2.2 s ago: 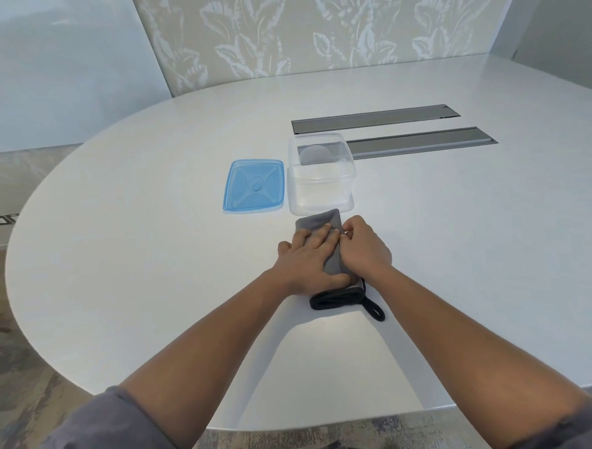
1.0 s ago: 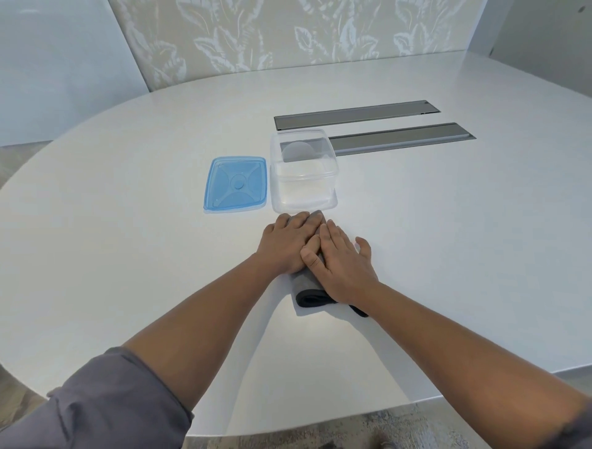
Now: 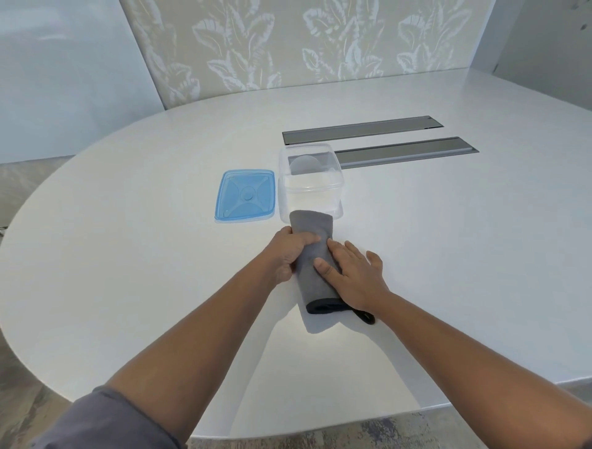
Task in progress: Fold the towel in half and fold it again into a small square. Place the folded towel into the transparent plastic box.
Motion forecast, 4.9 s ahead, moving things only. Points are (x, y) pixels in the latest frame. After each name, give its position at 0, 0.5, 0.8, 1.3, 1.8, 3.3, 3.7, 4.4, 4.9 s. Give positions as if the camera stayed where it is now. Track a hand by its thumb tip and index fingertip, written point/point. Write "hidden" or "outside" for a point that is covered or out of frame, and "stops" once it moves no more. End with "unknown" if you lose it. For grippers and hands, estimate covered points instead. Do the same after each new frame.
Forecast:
gray folded towel: (317, 260) (312, 220) (303, 163) (299, 108) (304, 142) (311, 187) (315, 186) (307, 175) (309, 176)
left hand: (321, 241)/(314, 235) (314, 196)/(310, 191) (307, 145)/(301, 137) (303, 103)/(296, 93) (298, 115)/(289, 107) (311, 181)/(313, 169) (317, 180)/(317, 163) (330, 190)/(323, 172) (316, 173)/(311, 166)
right hand: (319, 257)/(328, 241) (323, 205)/(320, 211) (315, 156)/(318, 155) (311, 108)/(315, 107) (313, 141)/(319, 146) (322, 176)/(323, 170) (328, 164)/(329, 147) (329, 174)/(335, 149) (328, 178)/(333, 165)

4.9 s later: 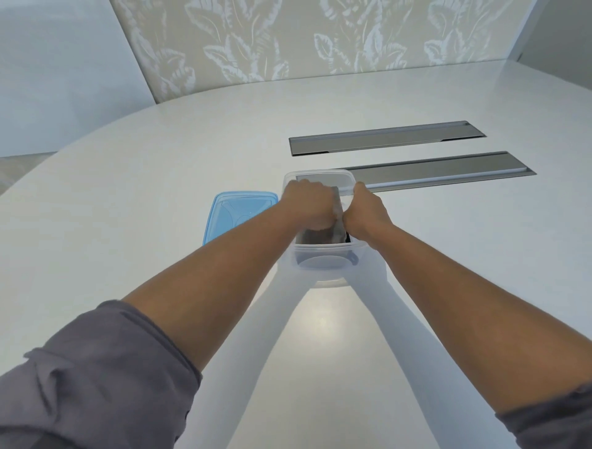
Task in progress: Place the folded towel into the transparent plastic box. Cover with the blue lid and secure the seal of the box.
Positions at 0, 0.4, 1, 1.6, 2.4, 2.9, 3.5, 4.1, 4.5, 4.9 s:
blue plastic lid: (237, 215) (237, 215) (232, 230) (207, 259) (210, 253) (243, 202) (301, 176) (313, 206) (317, 216) (315, 219)
left hand: (333, 209)/(326, 196) (258, 211)/(258, 208) (275, 234)/(266, 234) (243, 205)/(246, 202) (254, 216)/(243, 218) (273, 126)/(266, 134) (262, 150)/(273, 153) (273, 190)/(283, 196) (275, 197)/(282, 208) (277, 198)/(275, 183)
right hand: (348, 214)/(354, 196) (347, 211)/(354, 195) (346, 212)/(354, 196) (350, 212)/(355, 195) (342, 211)/(351, 194) (347, 209)/(346, 200) (336, 157)/(339, 164) (329, 179)/(343, 171) (329, 191)/(346, 180) (345, 204)/(339, 211)

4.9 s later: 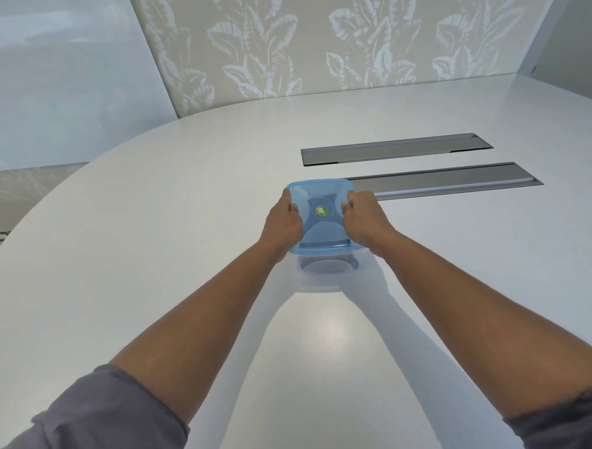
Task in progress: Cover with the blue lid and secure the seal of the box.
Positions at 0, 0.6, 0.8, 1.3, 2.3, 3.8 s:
left hand: (289, 204)/(288, 190) (314, 207)/(297, 193) (322, 198)/(303, 191) (322, 195)/(326, 179) (324, 195)/(321, 185) (278, 216)/(290, 214)
right hand: (353, 210)/(347, 216) (344, 204)/(351, 190) (339, 205)/(347, 193) (335, 199)/(339, 181) (334, 206)/(338, 193) (351, 218)/(341, 220)

